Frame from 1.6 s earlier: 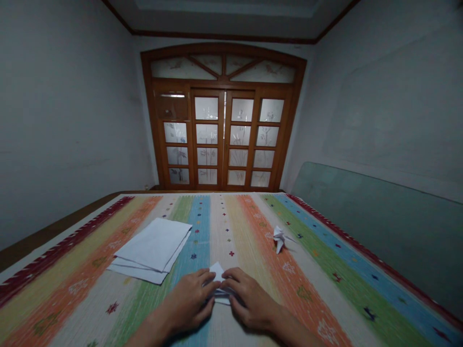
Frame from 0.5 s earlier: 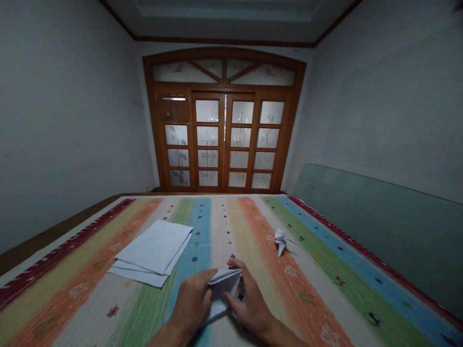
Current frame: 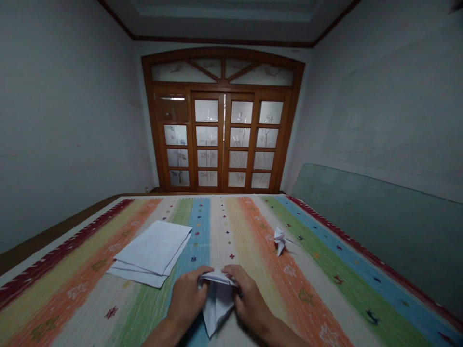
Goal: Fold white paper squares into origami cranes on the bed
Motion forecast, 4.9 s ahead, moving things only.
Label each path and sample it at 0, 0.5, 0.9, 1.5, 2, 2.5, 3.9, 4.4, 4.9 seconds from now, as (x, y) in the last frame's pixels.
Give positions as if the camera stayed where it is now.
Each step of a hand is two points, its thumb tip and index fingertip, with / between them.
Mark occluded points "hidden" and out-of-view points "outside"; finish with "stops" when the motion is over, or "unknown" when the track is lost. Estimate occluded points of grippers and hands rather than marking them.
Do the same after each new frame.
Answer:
left hand: (203, 282)/(215, 272) (199, 296)/(222, 281) (189, 303)/(216, 285) (211, 297)/(227, 276) (212, 304)/(224, 275) (197, 292)/(218, 274) (206, 306)/(213, 292) (202, 297)/(213, 292) (205, 283)/(212, 275)
right hand: (238, 297)/(221, 276) (237, 294)/(220, 288) (241, 301)/(223, 294) (233, 299)/(220, 278) (233, 288)/(221, 273) (236, 286)/(222, 274) (235, 301)/(233, 298) (239, 292)/(233, 293) (238, 281)/(235, 283)

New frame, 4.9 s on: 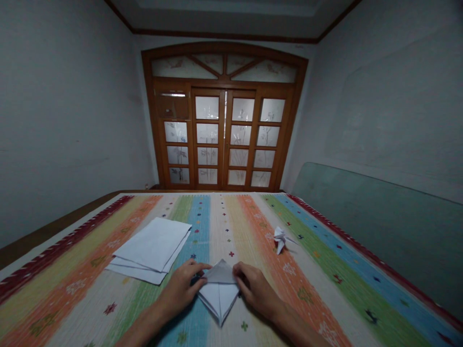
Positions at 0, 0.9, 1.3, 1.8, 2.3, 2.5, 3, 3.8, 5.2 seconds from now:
left hand: (204, 280)/(212, 272) (202, 280)/(209, 273) (204, 278)/(210, 265) (208, 280)/(212, 267) (208, 278)/(212, 265) (207, 270)/(211, 266) (202, 279)/(210, 268) (204, 282)/(211, 266) (210, 285)/(209, 285)

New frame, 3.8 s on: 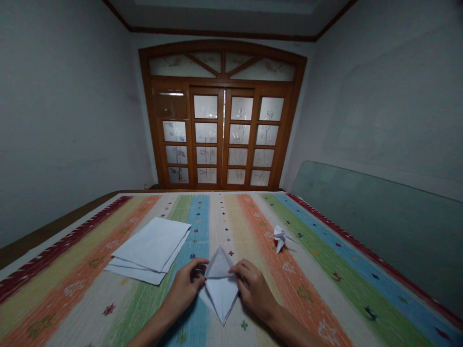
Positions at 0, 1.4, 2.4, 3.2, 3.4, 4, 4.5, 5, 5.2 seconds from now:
partly folded white origami paper: (221, 286) (220, 296) (222, 299) stops
left hand: (204, 282)/(210, 266) (210, 284)/(209, 285) (214, 288)/(217, 288) (213, 285)/(213, 291) (213, 284)/(213, 290) (211, 289)/(219, 290) (207, 299)/(215, 300) unknown
right hand: (239, 278)/(228, 277) (232, 285)/(229, 274) (231, 284)/(226, 270) (233, 286)/(223, 270) (231, 287)/(221, 269) (232, 287)/(220, 277) (234, 293)/(222, 294) (236, 308)/(224, 313) (235, 312)/(223, 313)

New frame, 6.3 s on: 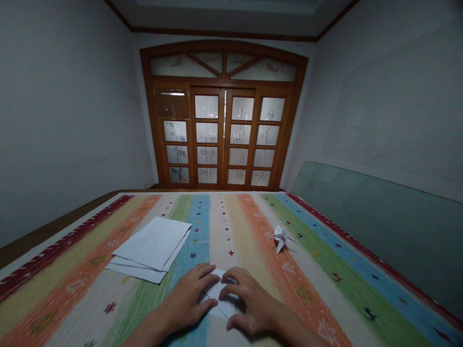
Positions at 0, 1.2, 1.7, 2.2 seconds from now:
left hand: (214, 305)/(220, 283) (210, 284)/(217, 286) (210, 284)/(217, 268) (215, 291)/(221, 283)
right hand: (225, 342)/(220, 302) (229, 288)/(223, 286) (233, 287)/(225, 274) (231, 288)/(224, 279)

